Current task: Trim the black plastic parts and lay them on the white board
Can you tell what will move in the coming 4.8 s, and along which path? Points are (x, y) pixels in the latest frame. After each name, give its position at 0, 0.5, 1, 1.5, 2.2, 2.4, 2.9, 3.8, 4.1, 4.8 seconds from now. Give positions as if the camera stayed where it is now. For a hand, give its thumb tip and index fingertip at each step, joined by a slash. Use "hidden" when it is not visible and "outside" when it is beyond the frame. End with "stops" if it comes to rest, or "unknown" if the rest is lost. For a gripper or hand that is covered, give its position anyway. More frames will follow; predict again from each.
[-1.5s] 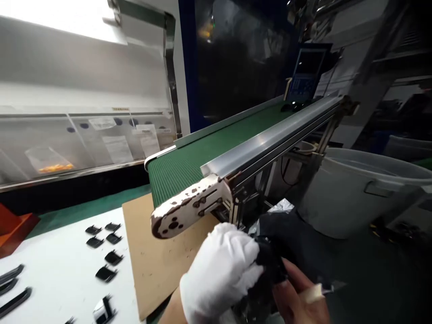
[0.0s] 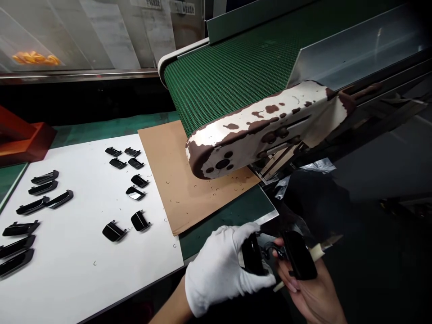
glossy black plastic cover: (253, 255) (254, 265) (252, 282) (256, 289) (234, 249) (204, 207) (201, 204) stops
glossy black plastic cover: (299, 255) (292, 266) (285, 263) (277, 265) (296, 261) (281, 253) (255, 262) (250, 254) (251, 266) (266, 237)
trimming knife with cream handle: (316, 253) (309, 263) hidden hidden (324, 274) (319, 261) (290, 256) (287, 253) (279, 255) (279, 249)
black plastic runner: (275, 251) (270, 262) (267, 273) (272, 268) (279, 261) (300, 256) (274, 255) (262, 251) hidden hidden
left hand: (278, 281)/(270, 242) (263, 272)/(254, 259) (274, 288)/(263, 254) (283, 314)/(259, 256) (235, 254)/(234, 239) (208, 216)/(207, 205) unknown
right hand: (282, 265)/(277, 242) (273, 265)/(265, 257) (269, 264)/(263, 270) (267, 270)/(251, 270) (287, 263)/(285, 269) (293, 249)/(286, 260) (270, 249)/(262, 262) (269, 239)/(253, 246) (253, 253)/(249, 258) (274, 262)/(266, 265)

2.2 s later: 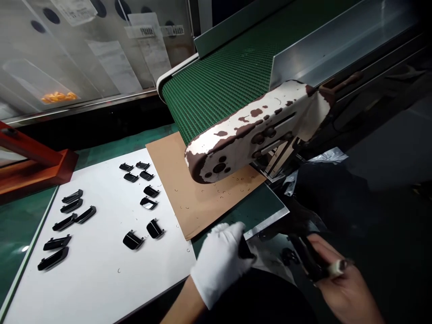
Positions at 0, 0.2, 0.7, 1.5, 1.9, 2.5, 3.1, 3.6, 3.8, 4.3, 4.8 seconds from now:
glossy black plastic cover: (245, 248) (212, 210) (210, 207) stops
glossy black plastic cover: (307, 257) (291, 249) (266, 260) (261, 253) (262, 264) (274, 234) (269, 238) (280, 230) (267, 233) (262, 244) (266, 259)
trimming knife with cream handle: (337, 268) (331, 255) (300, 252) (298, 250) (290, 251) (288, 246) (281, 249) (358, 205) (334, 198) (309, 220) (279, 245)
black plastic runner: (290, 257) (311, 251) (284, 252) (272, 249) hidden hidden hidden (340, 207) hidden hidden hidden
left hand: (246, 253)/(244, 239) (217, 218)/(214, 207) unknown
right hand: (297, 259)/(297, 265) (303, 244)/(298, 257) (279, 246)/(273, 260) (277, 236)/(263, 245) (262, 251)/(260, 257) (282, 258)/(278, 262) (279, 246)/(273, 252) (339, 202)/(336, 204) (332, 192)/(344, 194) (305, 221)/(296, 232) (273, 316)/(285, 255)

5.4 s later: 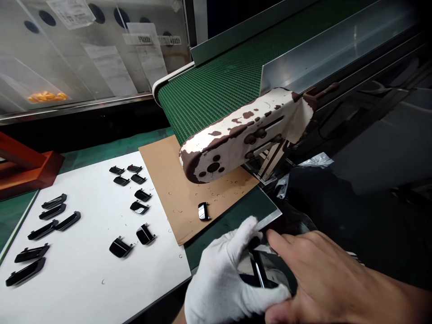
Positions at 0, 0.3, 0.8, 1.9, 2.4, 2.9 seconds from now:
glossy black plastic cover: (257, 264) (259, 265) (261, 268) (253, 249) (247, 253) (245, 246)
trimming knife with cream handle: (267, 249) (268, 251) (271, 252) (277, 257) (310, 254) (335, 229)
left hand: (294, 295)/(261, 216) (292, 295)/(261, 220) (291, 294)/(264, 225) (276, 273)/(246, 210) (283, 283)/(239, 208) (274, 267)/(240, 207)
right hand: outside/(275, 260) outside/(276, 261) outside/(276, 265) (270, 304)/(280, 267) (316, 245)/(291, 263) (299, 221)/(302, 219)

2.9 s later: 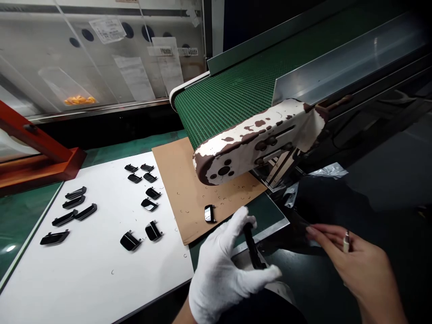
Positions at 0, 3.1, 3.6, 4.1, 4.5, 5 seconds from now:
glossy black plastic cover: (210, 213) (210, 213) (210, 213) (220, 234) (245, 257) (252, 270)
glossy black plastic cover: (252, 247) (123, 270) (106, 272) stops
trimming knife with cream handle: (346, 243) hidden hidden (267, 250) (274, 249) (281, 251)
left hand: (280, 273)/(248, 210) (136, 265)/(114, 252) (201, 239)/(184, 208) (230, 251)/(216, 206) (268, 292)/(234, 217) (283, 321)/(235, 220)

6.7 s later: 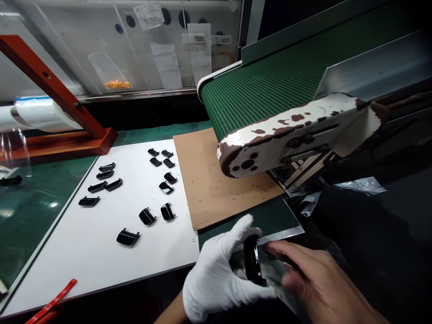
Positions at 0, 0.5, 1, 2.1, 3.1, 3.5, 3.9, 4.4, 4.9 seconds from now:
glossy black plastic cover: (253, 261) (258, 271) (262, 268) (263, 264) stops
trimming knife with cream handle: (283, 258) (271, 254) (270, 255) (274, 248) (274, 253) (274, 258) (276, 263) (277, 249) (273, 259)
left hand: (278, 303)/(251, 215) (284, 320)/(262, 224) (284, 301)/(261, 223) (289, 301)/(259, 215) (288, 291)/(258, 216) (288, 295)/(260, 221) (288, 299)/(258, 223) (292, 299)/(259, 219) (285, 301)/(255, 221)
right hand: (277, 276)/(266, 263) outside/(271, 266) (270, 320)/(272, 262) (274, 321)/(274, 254) (271, 308)/(275, 257) (269, 313)/(276, 264) (270, 313)/(278, 269) (269, 315)/(275, 261) (268, 311)/(275, 266)

